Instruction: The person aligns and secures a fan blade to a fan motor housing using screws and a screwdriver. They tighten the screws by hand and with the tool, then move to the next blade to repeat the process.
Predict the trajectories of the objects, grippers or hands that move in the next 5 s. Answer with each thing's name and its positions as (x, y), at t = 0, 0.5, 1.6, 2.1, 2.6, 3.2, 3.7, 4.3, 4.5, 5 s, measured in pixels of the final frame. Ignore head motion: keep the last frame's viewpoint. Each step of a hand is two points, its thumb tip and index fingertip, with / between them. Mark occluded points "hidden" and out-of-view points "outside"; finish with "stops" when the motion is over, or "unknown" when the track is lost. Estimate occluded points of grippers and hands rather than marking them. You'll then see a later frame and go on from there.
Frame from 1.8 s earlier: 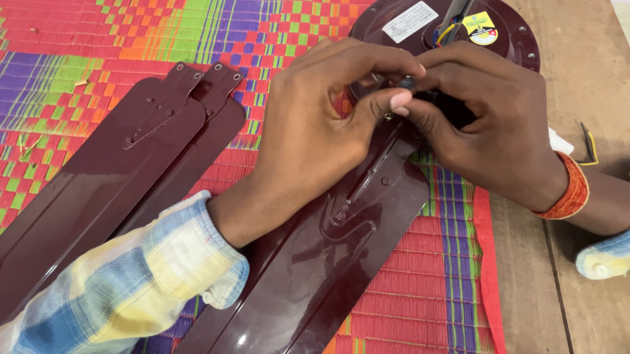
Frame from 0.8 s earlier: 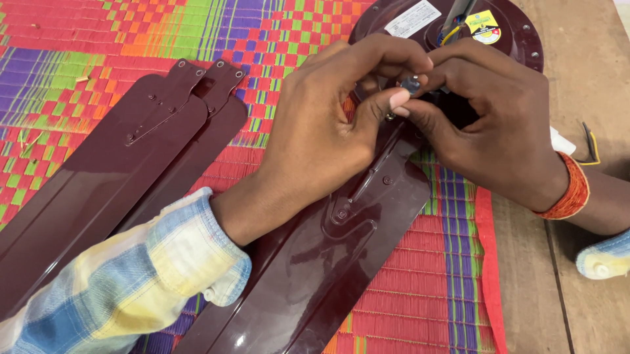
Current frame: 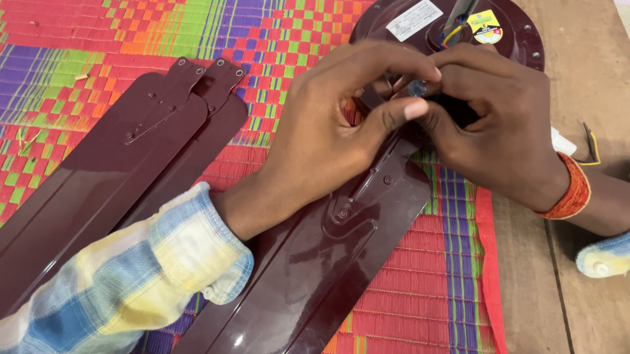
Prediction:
small screwdriver with dark handle: (411, 93) (407, 101) (410, 103) (410, 107) (411, 102) (409, 106) (410, 99) (411, 101) (407, 103) (412, 98)
left hand: (428, 101)/(427, 76) (433, 113)/(423, 86) (425, 107)/(431, 80) (437, 122)/(411, 88) (420, 113)/(416, 92) (429, 115)/(429, 89) (423, 106)/(430, 84) (411, 99)/(429, 80) (393, 91)/(417, 86) (397, 91)/(430, 81)
right hand: (401, 104)/(420, 85) (411, 107)/(427, 95) (419, 104)/(412, 90) (420, 101)/(414, 93) (417, 100)/(418, 94) (416, 110)/(424, 98) (407, 102)/(414, 90) (404, 111)/(412, 97) (410, 111)/(411, 104) (403, 106)/(404, 93)

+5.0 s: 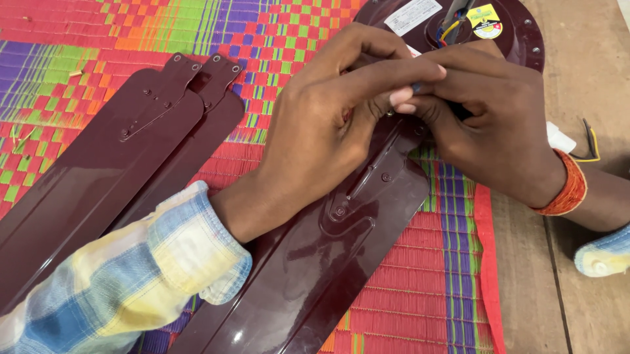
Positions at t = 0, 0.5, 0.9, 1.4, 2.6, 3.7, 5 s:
small screwdriver with dark handle: (411, 92) (406, 94) (405, 100) (402, 100) (390, 96) (383, 89) (377, 86)
left hand: (395, 86)/(429, 75) (426, 101)/(422, 86) (421, 108)/(427, 89) (415, 108)/(423, 88) (381, 86)/(400, 93) (383, 83)/(393, 85) (388, 79)/(375, 73)
right hand: (401, 100)/(402, 88) (405, 99)/(412, 86) (418, 101)/(410, 90) (413, 99)/(412, 89) (402, 107)/(400, 101) (393, 112)/(395, 92) (397, 111)/(386, 96)

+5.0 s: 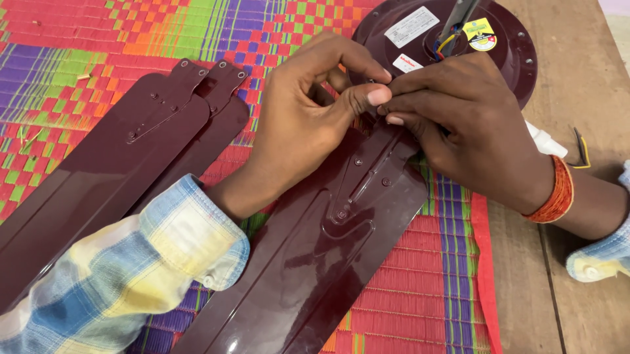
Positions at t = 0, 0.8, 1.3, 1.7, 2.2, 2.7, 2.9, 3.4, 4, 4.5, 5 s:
small screwdriver with dark handle: (377, 95) (379, 96) (379, 95) (386, 92) (384, 93) (383, 91) (382, 90) (379, 93) (389, 101) (387, 91) (383, 91)
left hand: (387, 89)/(376, 83) (375, 81)/(371, 75) (368, 78)/(377, 74) (385, 81)/(400, 63) (381, 83)/(395, 58) (384, 80)/(388, 67) (379, 77)/(385, 68) (388, 78)/(384, 64) (390, 98)/(411, 96) (390, 79)/(398, 37) (377, 78)/(388, 63)
right hand: (396, 119)/(386, 105) (403, 118)/(390, 110) (413, 119)/(389, 109) (410, 119)/(394, 113) (412, 122)/(395, 114) (412, 123)/(398, 111) (404, 120)/(393, 101) (403, 123)/(395, 110) (408, 118)/(401, 105) (406, 122)/(398, 109) (408, 121)/(400, 111)

